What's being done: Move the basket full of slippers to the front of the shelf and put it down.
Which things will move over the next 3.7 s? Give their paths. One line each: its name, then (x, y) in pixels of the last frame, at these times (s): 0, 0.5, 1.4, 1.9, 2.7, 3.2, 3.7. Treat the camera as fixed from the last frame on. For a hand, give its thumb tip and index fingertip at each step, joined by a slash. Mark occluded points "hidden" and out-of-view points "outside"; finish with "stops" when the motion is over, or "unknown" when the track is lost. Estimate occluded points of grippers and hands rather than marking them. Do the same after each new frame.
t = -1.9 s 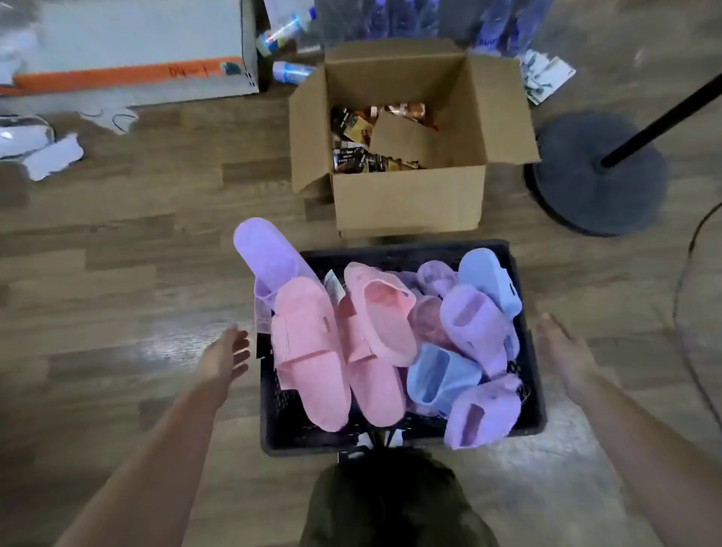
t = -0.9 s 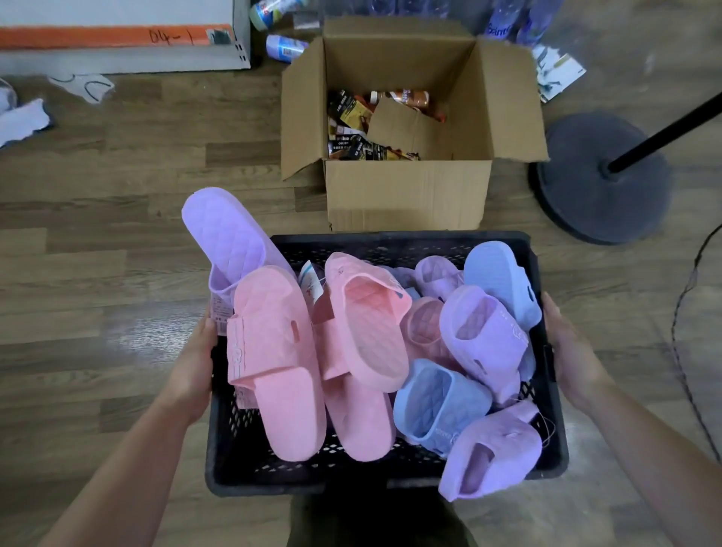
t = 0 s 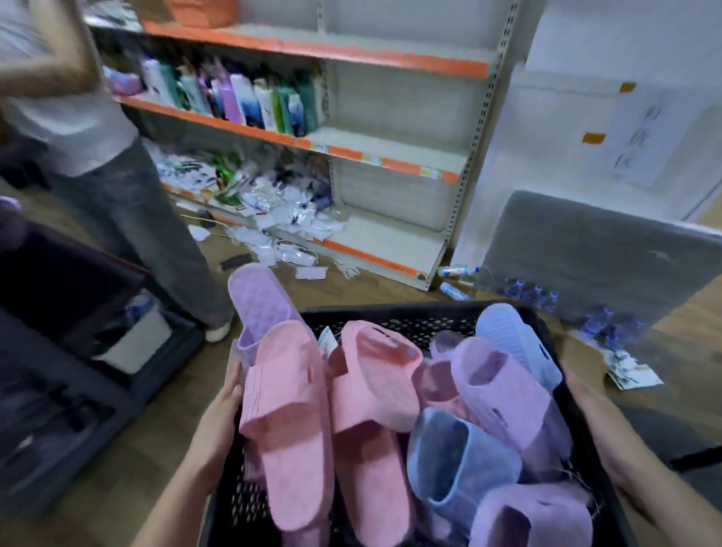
black plastic basket: (408, 440) outside hidden hidden outside outside outside
pair of light blue slippers: (474, 440) outside hidden hidden outside outside outside
pair of purple slippers: (521, 457) outside hidden outside outside outside outside
pair of pink slippers: (327, 400) outside hidden hidden outside outside outside
pair of pink slippers: (361, 479) outside hidden hidden outside outside outside
left hand: (246, 377)/(246, 346) outside unknown
right hand: (559, 361)/(532, 363) (227, 457)/(218, 467) outside outside outside outside outside

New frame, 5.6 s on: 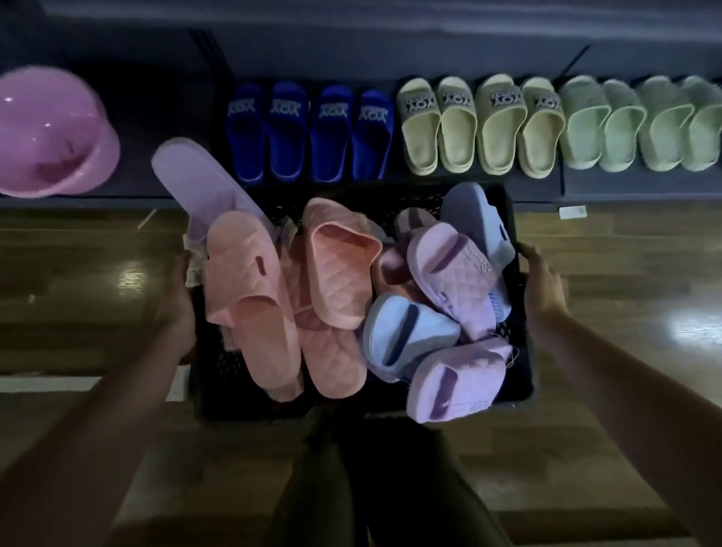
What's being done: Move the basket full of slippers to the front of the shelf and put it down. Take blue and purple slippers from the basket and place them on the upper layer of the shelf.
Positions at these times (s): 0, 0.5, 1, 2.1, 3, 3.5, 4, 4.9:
pair of purple slippers: hidden (431, 314) (433, 317) (432, 313) (429, 310) (458, 324) (527, 345) (525, 350)

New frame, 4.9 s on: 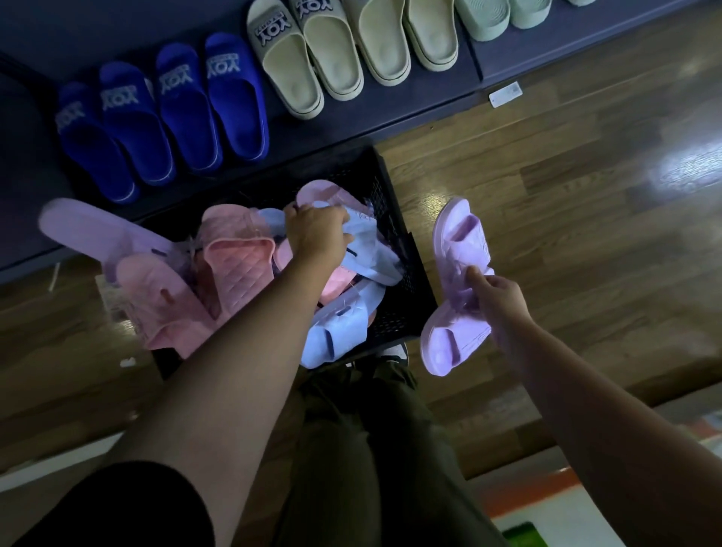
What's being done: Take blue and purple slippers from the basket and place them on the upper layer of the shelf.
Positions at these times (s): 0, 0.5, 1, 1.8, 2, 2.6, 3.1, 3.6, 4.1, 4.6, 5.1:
pair of light blue slippers: (350, 282) (348, 291) (349, 293) (307, 308) (231, 296) hidden hidden hidden hidden hidden hidden
pair of purple slippers: (459, 288) (459, 295) (450, 297) (444, 298) (446, 280) hidden hidden hidden hidden hidden hidden
left hand: (349, 229)/(342, 218) (355, 287)/(338, 271) (342, 294)/(333, 277) (271, 280)/(303, 290) (150, 258)/(204, 274) unknown
right hand: (468, 266)/(461, 291) (468, 275)/(461, 302) (458, 278)/(455, 306) (447, 267)/(469, 262) (456, 232)/(462, 203) unknown

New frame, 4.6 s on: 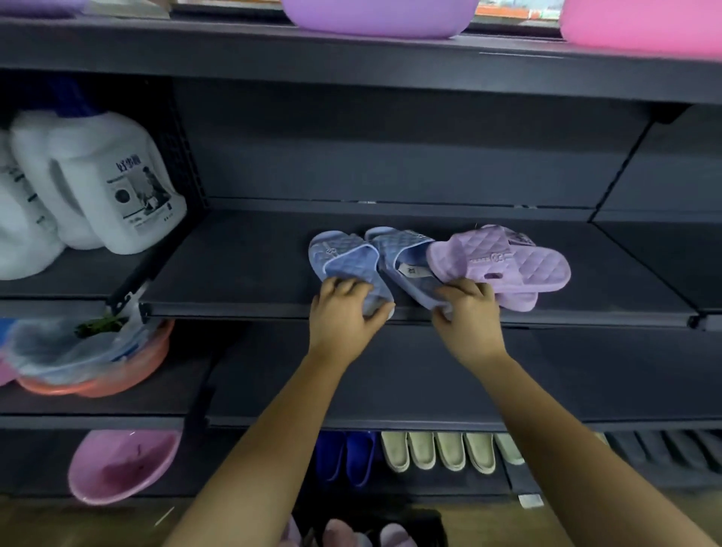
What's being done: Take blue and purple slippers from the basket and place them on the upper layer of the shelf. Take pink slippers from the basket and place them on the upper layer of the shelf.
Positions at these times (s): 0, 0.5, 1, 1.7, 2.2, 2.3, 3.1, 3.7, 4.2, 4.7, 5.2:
pair of light blue slippers: (378, 268) (351, 264) (276, 251) (250, 247) (239, 251) (239, 251) (239, 251) (239, 251) (239, 251) (239, 251) hidden
pair of purple slippers: (499, 265) (499, 265) (499, 265) (499, 265) (494, 268) (498, 266) (477, 264) (408, 258) (355, 252) (355, 270) hidden
left hand: (388, 304)/(369, 292) (327, 298)/(317, 281) (214, 281)/(216, 265) (206, 279)/(204, 254) (467, 268)/(446, 264) (488, 270)/(451, 266) (507, 288)/(463, 249) (406, 295)/(390, 263) (333, 285)/(325, 259) (341, 457)/(342, 439) outside
right hand: (441, 314)/(436, 296) (395, 312)/(395, 298) (301, 292)/(306, 274) (286, 278)/(290, 250) (555, 269)/(539, 266) (568, 261)/(550, 255) (510, 285)/(514, 280) (437, 283)/(438, 270) (380, 276)/(384, 266) (432, 449)/(429, 439) outside

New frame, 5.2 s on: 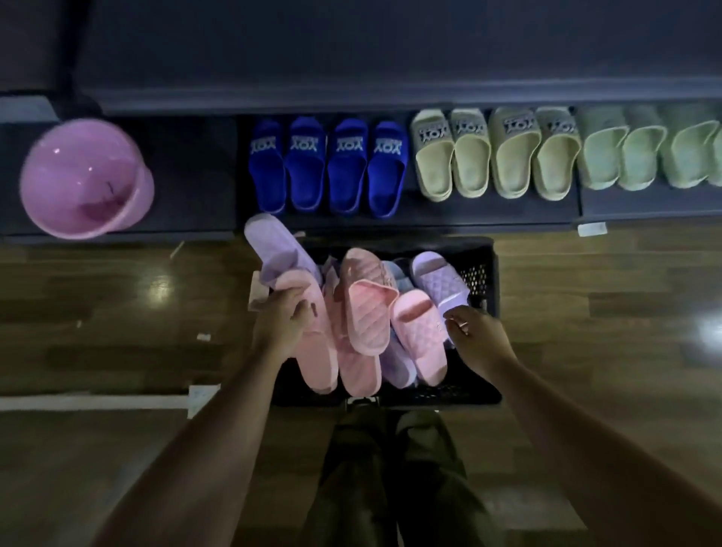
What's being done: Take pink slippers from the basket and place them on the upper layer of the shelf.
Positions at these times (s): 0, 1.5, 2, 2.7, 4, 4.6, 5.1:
pair of pink slippers: (336, 316) (328, 328) (282, 346) (243, 385) (246, 373) (253, 375) (238, 378)
pair of pink slippers: (355, 367) (355, 367) (355, 367) (319, 342) (326, 344) (333, 342) (392, 334)
left hand: (304, 302)/(305, 293) (313, 305)/(312, 293) (284, 313)/(284, 318) (252, 349)/(252, 355) (252, 353)/(250, 357) (272, 348)/(270, 343) (276, 330)/(281, 331)
right hand: (451, 324)/(445, 319) (399, 326)/(402, 313) (383, 337)/(371, 317) (338, 330)/(334, 314) (310, 340)/(295, 310) (314, 333)/(310, 308) (367, 312)/(375, 321)

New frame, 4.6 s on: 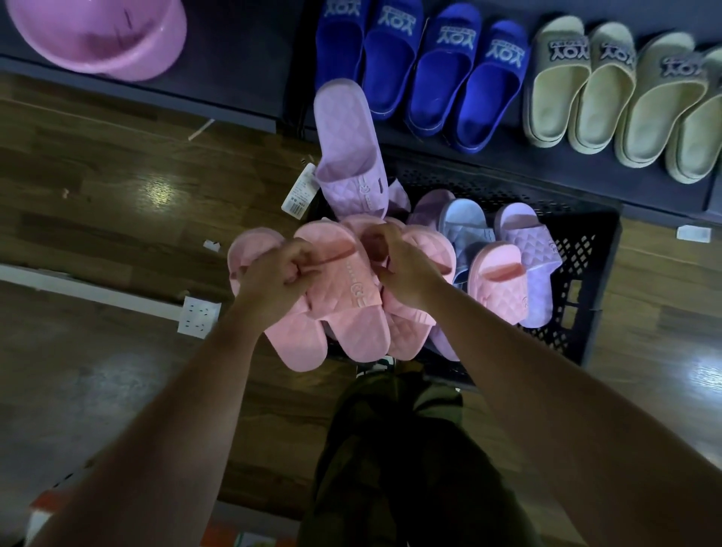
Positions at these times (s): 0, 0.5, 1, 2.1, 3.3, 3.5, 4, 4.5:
pair of pink slippers: (312, 293) (376, 269) hidden hidden hidden hidden hidden hidden
pair of pink slippers: (397, 282) (612, 284) hidden hidden hidden hidden hidden hidden
left hand: (319, 269)/(318, 261) (382, 227)/(395, 228) unknown
right hand: (374, 264)/(375, 231) (521, 240)/(531, 256) unknown

